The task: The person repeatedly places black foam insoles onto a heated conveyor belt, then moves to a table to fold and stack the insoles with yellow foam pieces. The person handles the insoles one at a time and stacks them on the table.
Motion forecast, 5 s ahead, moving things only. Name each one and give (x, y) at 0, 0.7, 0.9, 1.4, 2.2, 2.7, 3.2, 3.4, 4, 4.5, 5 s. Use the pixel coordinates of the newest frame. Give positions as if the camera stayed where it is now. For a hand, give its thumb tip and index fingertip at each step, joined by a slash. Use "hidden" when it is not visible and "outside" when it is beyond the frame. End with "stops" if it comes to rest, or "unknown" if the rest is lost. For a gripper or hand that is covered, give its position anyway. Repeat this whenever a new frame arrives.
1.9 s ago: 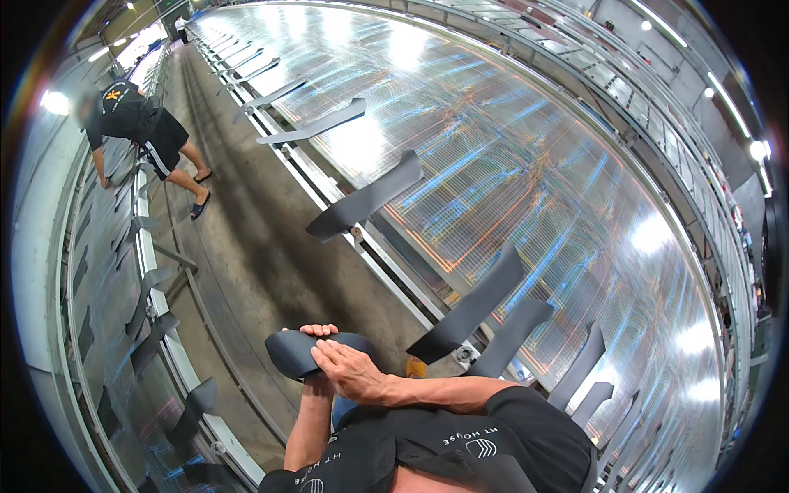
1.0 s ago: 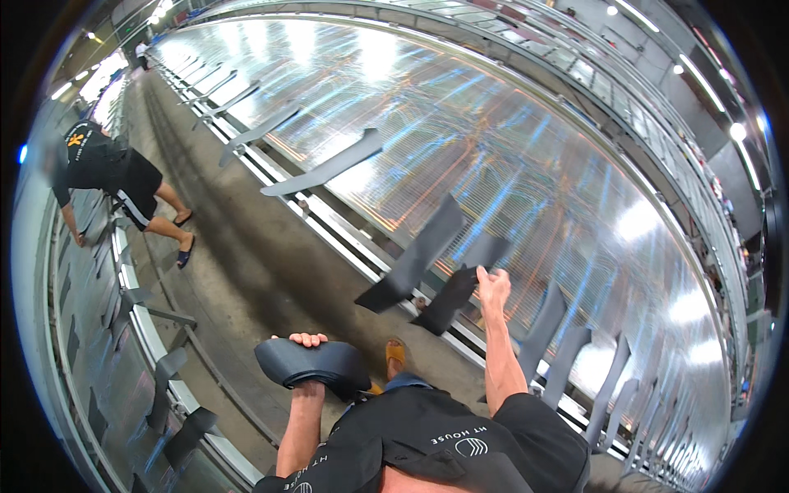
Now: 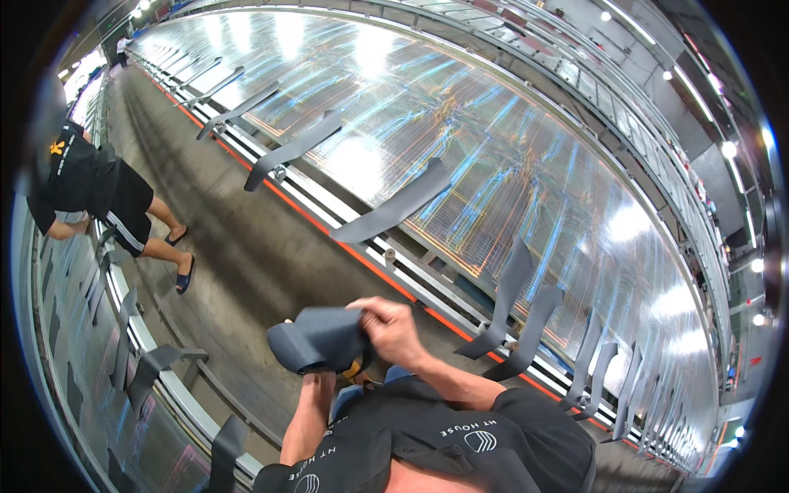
stack of dark gray strips: (296, 349) (269, 292) (245, 277) (206, 254) (178, 200) (161, 185) (157, 177) (162, 175) (153, 154) (144, 145) (150, 143)
dark gray strip: (335, 333) (430, 241) (430, 241) (430, 241) (430, 241) (430, 241) (430, 241) (430, 241) hidden hidden hidden
dark gray strip: hidden hidden hidden (227, 220) (328, 165) stops
dark gray strip: hidden hidden hidden hidden hidden hidden (172, 160) (236, 141) (255, 120) stops
dark gray strip: hidden hidden hidden hidden hidden hidden hidden hidden hidden (139, 137) (214, 99)
left hand: (291, 323)/(315, 326) (242, 274)/(261, 271) (233, 260)/(250, 254) (204, 235)/(215, 234) (175, 191)/(184, 183) (164, 176)/(169, 170) (160, 168)/(162, 163) (158, 166)/(162, 161) (152, 149)/(159, 141) (147, 141)/(151, 137) (145, 137)/(149, 131)
right hand: (360, 312)/(352, 307) (344, 245)/(353, 222) (261, 287)/(252, 257) (242, 198)/(236, 193) (187, 191)/(186, 168) (167, 182)/(163, 170) (182, 136)/(181, 135) (253, 106)/(252, 111) (157, 144)/(155, 129) (151, 130)/(150, 126) (217, 86)/(221, 86)

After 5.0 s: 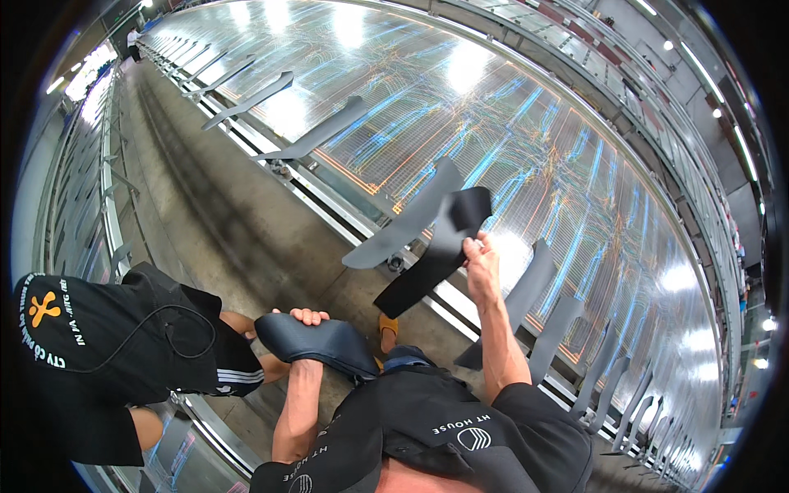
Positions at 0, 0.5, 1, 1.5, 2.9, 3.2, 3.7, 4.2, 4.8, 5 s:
stack of dark gray strips: (311, 341) (268, 300) (247, 254) (208, 232) (173, 193) (163, 192) (166, 182) (169, 169) (165, 156) (167, 158)
dark gray strip: (440, 253) (452, 266) (431, 229) (431, 229) hidden hidden hidden hidden hidden hidden
dark gray strip: hidden hidden (302, 217) (327, 156) hidden hidden hidden (298, 122) stops
dark gray strip: hidden hidden hidden hidden hidden hidden (166, 161) (206, 119) (282, 126) (281, 115)
left hand: (275, 311)/(296, 317) (236, 279)/(255, 278) (220, 232)/(232, 232) (192, 220)/(198, 215) (173, 179)/(177, 176) (162, 181)/(168, 174) (163, 175)/(170, 171) (154, 159)/(159, 157) (157, 146)/(162, 145) (155, 149)/(160, 145)
right hand: (462, 241)/(462, 235) (484, 242)/(490, 237) (318, 247)/(324, 243) (363, 146)/(366, 150) (175, 184)/(172, 174) (160, 180)/(156, 172) (176, 142)/(171, 142) (213, 108)/(212, 110) (299, 103)/(301, 104) (243, 104)/(249, 97)

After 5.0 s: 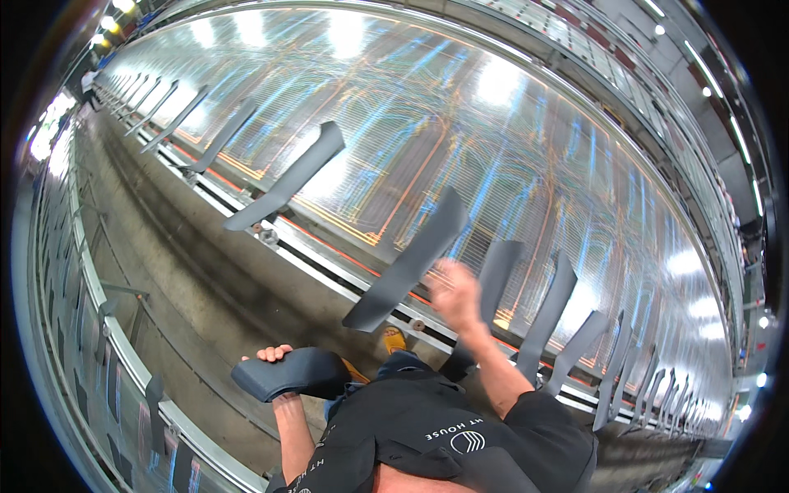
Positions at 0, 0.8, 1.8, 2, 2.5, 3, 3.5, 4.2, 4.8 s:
stack of dark gray strips: (290, 373) (216, 336) (171, 285) (158, 268) (154, 246) (146, 228) (129, 212) (123, 206) (117, 190)
dark gray strip: hidden (231, 307) (352, 210) (352, 210) (352, 210) (352, 210) (352, 210) (352, 210) hidden
dark gray strip: hidden hidden hidden (146, 281) (201, 198) (253, 162) (253, 162) (253, 162) hidden
dark gray strip: hidden hidden hidden hidden hidden hidden (114, 220) (196, 128) (197, 123)
left hand: (244, 355)/(262, 359) (204, 317)/(216, 319) (160, 273)/(165, 268) (151, 258)/(156, 256) (145, 232)/(148, 231) (138, 220)/(141, 214) (125, 208)/(128, 203) (115, 200)/(118, 195) (116, 188)/(118, 178)
right hand: (435, 286)/(441, 272) (253, 286)/(239, 282) (169, 291)/(161, 279) (150, 275)/(149, 270) (205, 159)/(205, 165) (187, 171)/(191, 153) (125, 216)/(122, 210) (204, 115)/(209, 117) (114, 185)/(111, 179)

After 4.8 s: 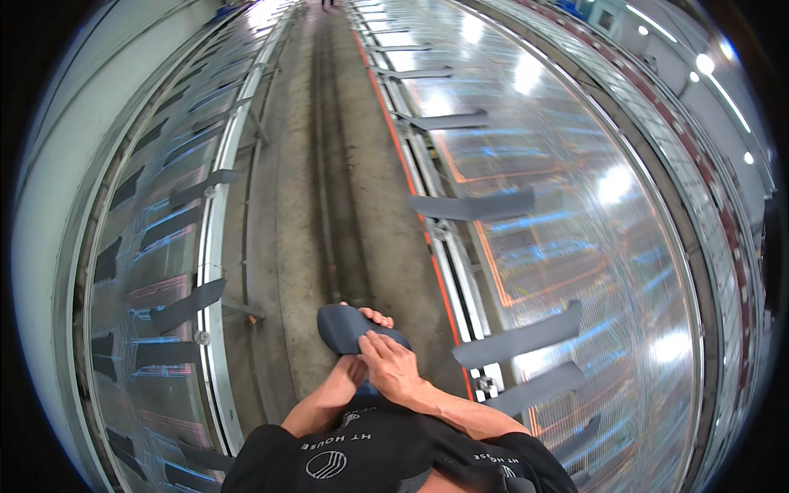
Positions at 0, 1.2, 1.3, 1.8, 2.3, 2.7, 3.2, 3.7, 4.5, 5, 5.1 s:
stack of dark gray strips: (351, 330) (331, 201) (327, 189) (326, 145) (328, 138) (323, 123) (316, 98) (311, 92) (309, 68) (313, 62) (315, 61)
dark gray strip: hidden hidden hidden (313, 141) (439, 155) (464, 146) stops
dark gray strip: hidden hidden hidden hidden hidden hidden (301, 98) (399, 87) (427, 91) stops
dark gray strip: hidden hidden hidden hidden hidden hidden hidden hidden hidden (349, 53) (368, 62)
left hand: (343, 305)/(366, 317) (326, 184)/(342, 187) (325, 180)/(341, 179) (328, 137)/(336, 141) (319, 119)/(328, 121) (316, 111)/(328, 111) (313, 93)/(321, 91) (305, 82)/(312, 80) (307, 64)/(315, 61) (311, 57)/(317, 55) (311, 55)/(316, 52)
right hand: (366, 358)/(363, 338) (362, 207)/(371, 182) (333, 204)/(341, 177) (329, 152)/(331, 143) (471, 142)/(471, 145) (369, 116)/(379, 107) (316, 102)/(315, 95) (420, 78)/(419, 79) (310, 65)/(312, 61) (368, 43)/(366, 42) (391, 50)/(390, 50)

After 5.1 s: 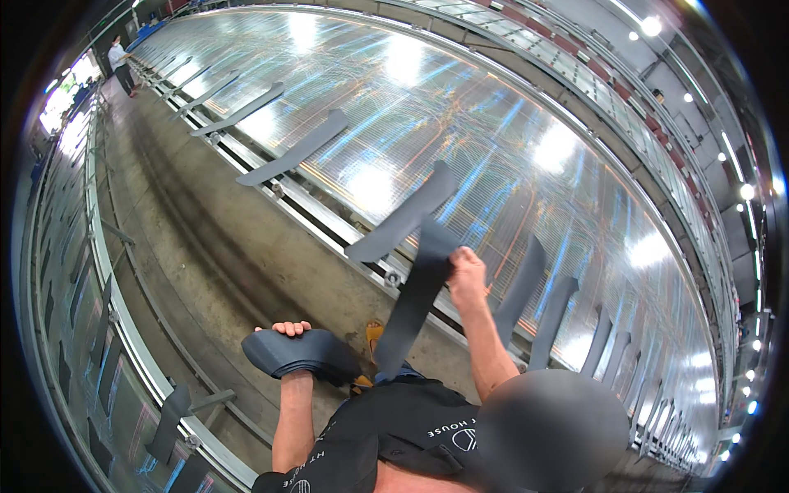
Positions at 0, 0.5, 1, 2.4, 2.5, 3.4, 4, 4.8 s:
stack of dark gray strips: (300, 354) (262, 315) (212, 266) (170, 232) (159, 221) (150, 193) (142, 158) (136, 146)
dark gray strip: (417, 296) (442, 251) (442, 251) hidden hidden hidden hidden hidden
dark gray strip: hidden hidden (201, 284) hidden hidden (329, 142) (329, 142) hidden
dark gray strip: hidden hidden hidden hidden (153, 225) (251, 143) (263, 127) (263, 127)
dark gray strip: hidden hidden hidden hidden hidden hidden (131, 165) (208, 100)
left hand: (259, 329)/(281, 333) (231, 298)/(251, 293) (199, 255)/(212, 256) (164, 222)/(171, 214) (157, 217)/(163, 211) (140, 187)/(146, 180) (136, 157)/(141, 152) (129, 144)/(134, 137)
right hand: (451, 249)/(447, 249) (343, 258)/(349, 235) (228, 284)/(222, 275) (175, 223)/(168, 215) (165, 216)/(160, 210) (269, 117)/(280, 111) (138, 162)/(138, 157) (206, 100)/(212, 92)

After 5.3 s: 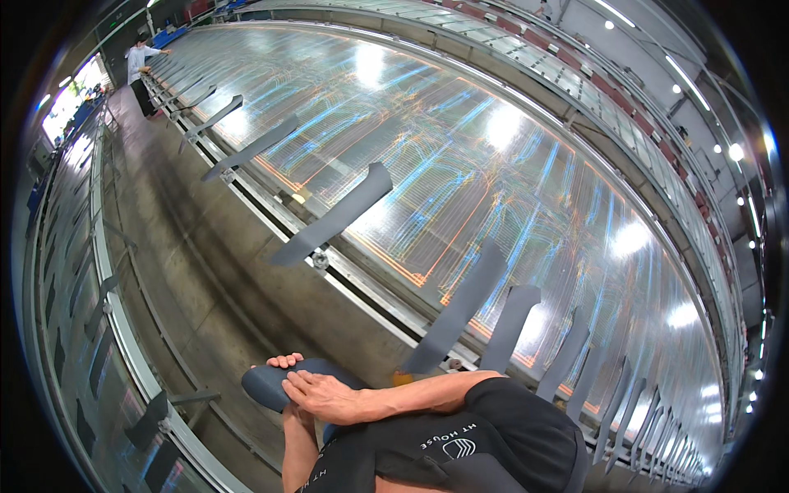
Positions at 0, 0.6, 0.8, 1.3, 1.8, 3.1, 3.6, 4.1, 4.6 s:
stack of dark gray strips: (281, 385) (233, 334) (224, 317) (195, 274) (167, 245) (147, 187) (147, 173) (148, 179) (140, 173)
dark gray strip: hidden (342, 274) (386, 256) (385, 244) (385, 244) (385, 244) hidden hidden hidden
dark gray strip: hidden hidden hidden hidden (157, 235) (287, 170) stops
dark gray strip: hidden hidden hidden hidden hidden (127, 169) (127, 154) (220, 133) (194, 117)
left hand: (258, 367)/(275, 365) (209, 311)/(223, 312) (195, 294)/(209, 293) (183, 264)/(196, 257) (166, 237)/(172, 237) (144, 184)/(148, 179) (148, 170)/(149, 168) (143, 174)/(147, 168) (137, 171)/(142, 164)
right hand: (305, 402)/(290, 385) (373, 233)/(369, 234) (410, 232)/(415, 232) (199, 282)/(194, 261) (176, 217)/(173, 211) (145, 190)/(144, 184) (149, 167)/(149, 162) (246, 122)/(250, 123) (135, 167)/(134, 156)

